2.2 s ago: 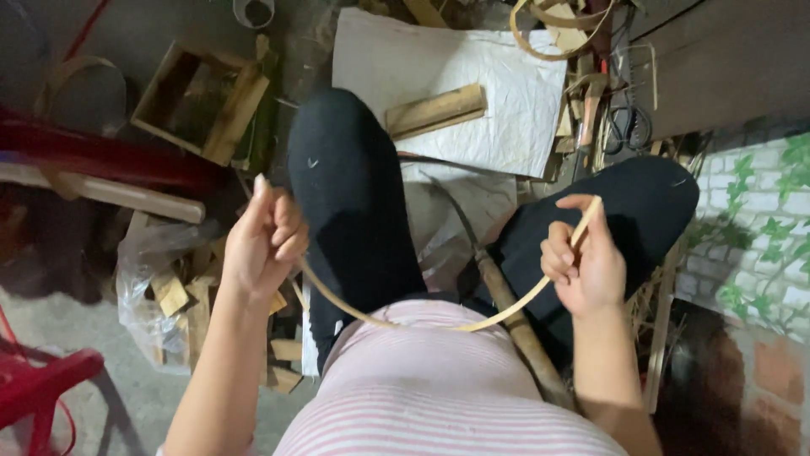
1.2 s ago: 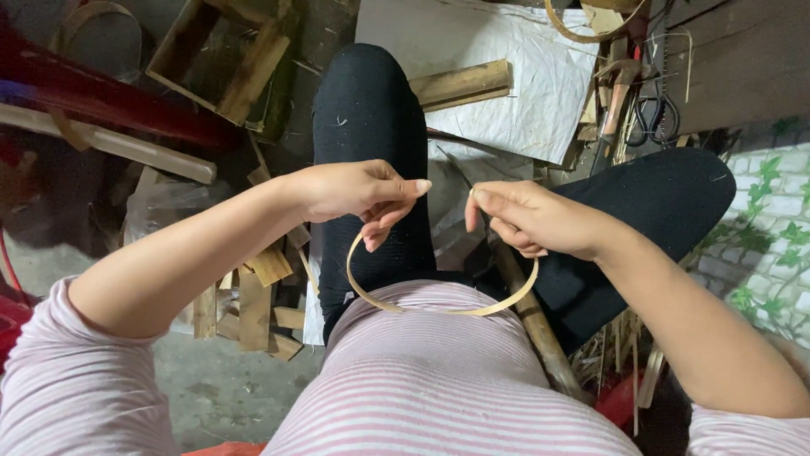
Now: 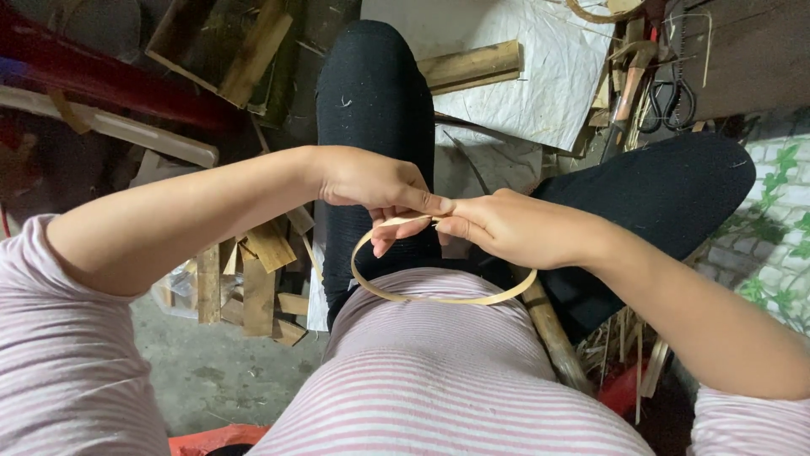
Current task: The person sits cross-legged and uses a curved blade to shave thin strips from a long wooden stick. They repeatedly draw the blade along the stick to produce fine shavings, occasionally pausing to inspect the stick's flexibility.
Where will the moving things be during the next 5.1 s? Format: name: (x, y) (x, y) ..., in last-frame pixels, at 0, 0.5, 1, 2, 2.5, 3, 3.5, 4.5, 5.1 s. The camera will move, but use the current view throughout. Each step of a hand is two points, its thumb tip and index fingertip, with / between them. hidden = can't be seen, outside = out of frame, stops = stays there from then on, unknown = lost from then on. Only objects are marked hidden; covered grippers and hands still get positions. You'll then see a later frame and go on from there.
long thin bamboo strip: (440, 300) (443, 300) (456, 245) (297, 63) (401, 141) (317, 169) (282, 192) (411, 178) (418, 161)
curved billhook knife with wooden handle: (524, 279) (524, 279) (524, 279) (524, 279) (524, 279) (507, 233) (504, 229) (516, 261) (521, 250)
left hand: (453, 210)/(399, 240) (456, 211)/(408, 241) (330, 23)/(353, 88) unknown
right hand: (437, 217)/(430, 240) (441, 230)/(445, 240) (653, 47)/(596, 91) (733, 57)/(710, 26) (629, 61)/(590, 39) (465, 177)/(478, 178) (478, 203)/(483, 201) (493, 186)/(507, 123) (493, 152)/(492, 98)

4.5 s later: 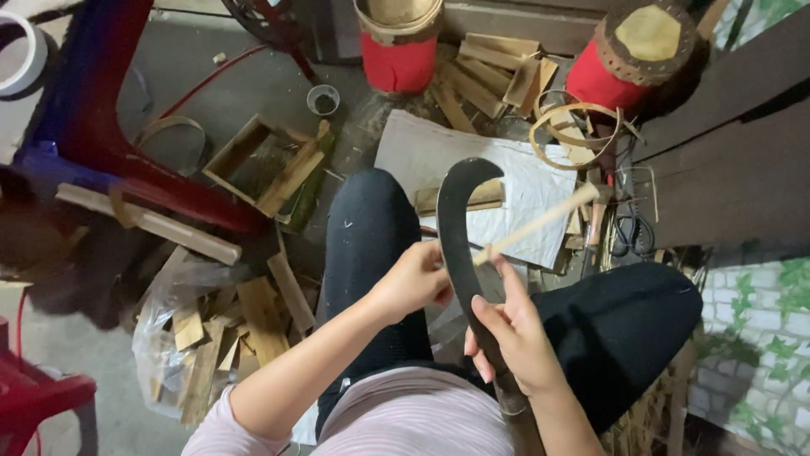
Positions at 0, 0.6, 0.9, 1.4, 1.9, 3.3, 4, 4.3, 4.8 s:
long thin bamboo strip: (411, 289) (417, 276) (395, 279) (409, 273) (342, 270) (357, 297) (387, 286) (332, 306) (367, 296)
curved billhook knife with wooden handle: (500, 367) (504, 358) (494, 361) (487, 349) (662, 382) (578, 390) (490, 374) (593, 368) (527, 384)
left hand: (458, 269)/(460, 278) (455, 257)/(454, 272) (441, 255)/(444, 258) (418, 275)/(439, 283) (390, 252)/(404, 252) (433, 271)/(442, 261) (440, 276)/(454, 286) (432, 284)/(426, 299) (464, 277)/(468, 271)
right hand: (476, 299)/(487, 251) (476, 272)/(475, 232) (460, 281)/(467, 246) (451, 309)/(455, 285) (675, 324)/(681, 281) (607, 333)/(616, 283) (464, 334)/(477, 272) (584, 304)/(615, 264) (508, 319)/(514, 256)

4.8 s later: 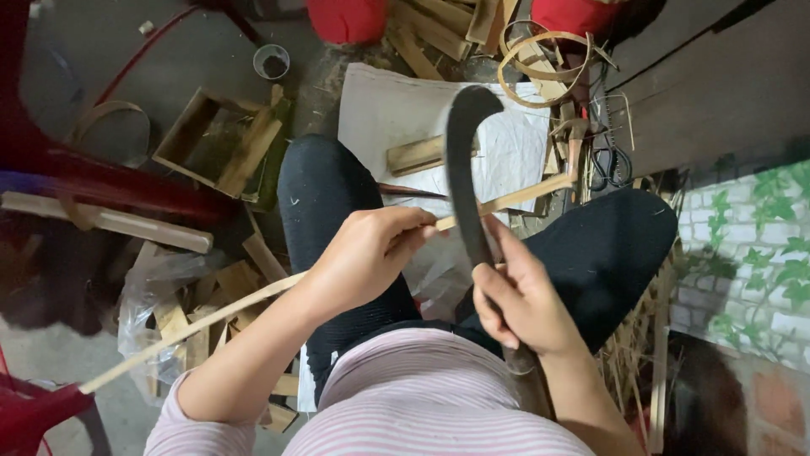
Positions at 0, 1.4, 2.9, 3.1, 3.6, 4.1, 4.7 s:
long thin bamboo strip: (332, 266) (389, 244) (369, 264) (302, 289) (318, 278) (306, 292) (306, 295)
curved billhook knife with wooden handle: (509, 329) (490, 333) (486, 334) (675, 299) (516, 324) (649, 283) (495, 321)
left hand: (431, 233)/(435, 226) (396, 241)/(410, 249) (417, 250)/(437, 255) (394, 254)/(409, 255) (409, 249)/(399, 262) (413, 251)/(408, 261) (417, 251)/(437, 255)
right hand: (480, 269)/(480, 203) (445, 289)/(451, 213) (461, 285)/(462, 234) (639, 224)/(638, 190) (475, 277)/(480, 205) (664, 190)/(638, 213) (490, 261)/(495, 202)

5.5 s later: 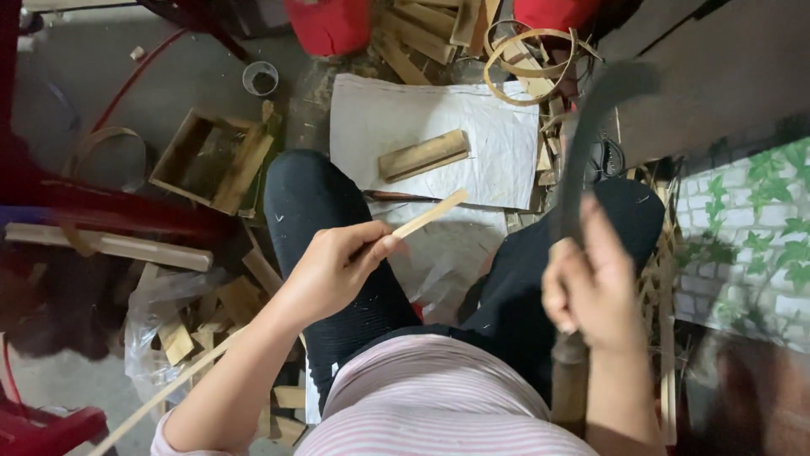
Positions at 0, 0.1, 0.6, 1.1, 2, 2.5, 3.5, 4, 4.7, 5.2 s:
long thin bamboo strip: (272, 317) (299, 297) (309, 274) (362, 259) (398, 265) (418, 269) (357, 257) (369, 269) (366, 280) (407, 264)
curved billhook knife with wooden handle: (570, 317) (543, 328) (513, 323) (522, 308) (544, 333) (539, 314) (635, 267) (506, 314) (526, 305) (521, 321)
left hand: (392, 240)/(401, 258) (395, 232)/(407, 244) (407, 242)/(403, 244) (456, 247)/(456, 210) (137, 86)/(149, 113) (413, 274)/(429, 277) (373, 256)/(388, 259) (397, 252)/(411, 263) (412, 256)/(408, 279) (447, 246)/(449, 275)
right hand: (566, 244)/(586, 187) (527, 267)/(539, 204) (490, 271)/(492, 210) (512, 257)/(492, 200) (540, 301)/(523, 229) (518, 269)/(522, 203) (590, 210)/(603, 199) (474, 273)/(476, 206) (521, 256)/(520, 231) (497, 267)/(485, 208)

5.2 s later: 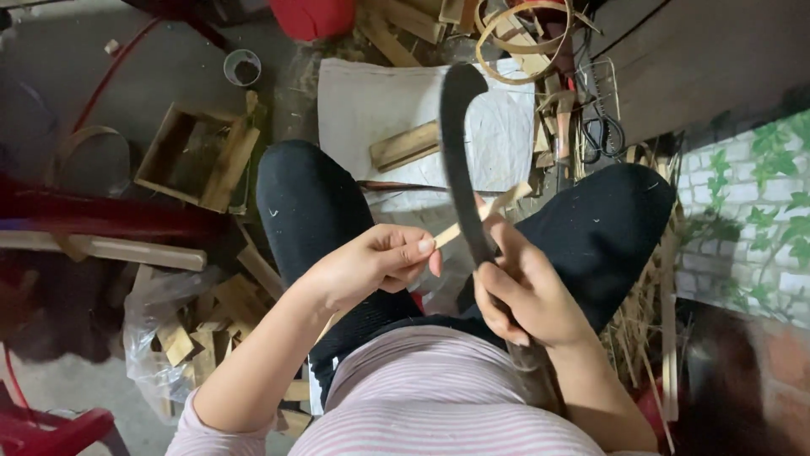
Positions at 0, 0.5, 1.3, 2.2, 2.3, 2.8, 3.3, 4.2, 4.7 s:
long thin bamboo strip: (392, 262) (328, 290) (386, 248) (364, 250) (371, 248) (326, 265) (366, 266) (303, 271) (266, 291)
curved billhook knife with wooden handle: (511, 319) (532, 292) (465, 325) (464, 332) (464, 329) (504, 318) (482, 312) (461, 336) (537, 319)
left hand: (433, 242)/(436, 272) (398, 245)/(406, 237) (392, 247)/(394, 265) (371, 250)/(390, 249) (374, 251)/(395, 248) (370, 235)/(386, 242) (423, 228)/(425, 240) (367, 235)/(390, 234) (366, 228)/(376, 222)
right hand: (485, 263)/(471, 201) (520, 224)/(498, 185) (419, 295)/(422, 232) (417, 303)/(416, 235) (419, 300)/(421, 226) (493, 276)/(492, 206) (443, 266)/(435, 211) (421, 302)/(429, 235) (531, 263)/(540, 198)

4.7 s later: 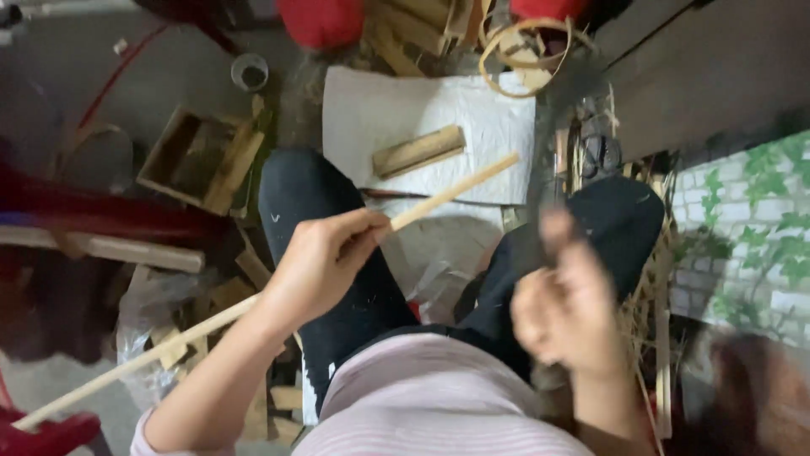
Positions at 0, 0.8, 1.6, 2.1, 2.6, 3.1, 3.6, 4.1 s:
long thin bamboo strip: (278, 291) (291, 292) (259, 294) (277, 285) (274, 281) (325, 277) (372, 243) (313, 255)
curved billhook knife with wooden handle: (547, 329) (512, 318) (518, 319) (474, 348) (488, 334) (526, 334) (485, 327) (655, 308)
left hand: (379, 234)/(389, 228) (394, 247)/(404, 255) (393, 248)/(406, 246) (385, 244)/(403, 236) (379, 248)/(396, 246) (426, 242)/(437, 243) (401, 234)/(412, 229) (362, 234)/(379, 234)
right hand: (543, 274)/(552, 211) (511, 254)/(507, 224) (478, 282)/(471, 233) (451, 301)/(450, 234) (466, 298)/(466, 234) (504, 280)/(510, 217) (456, 278)/(461, 211) (674, 238)/(670, 185)

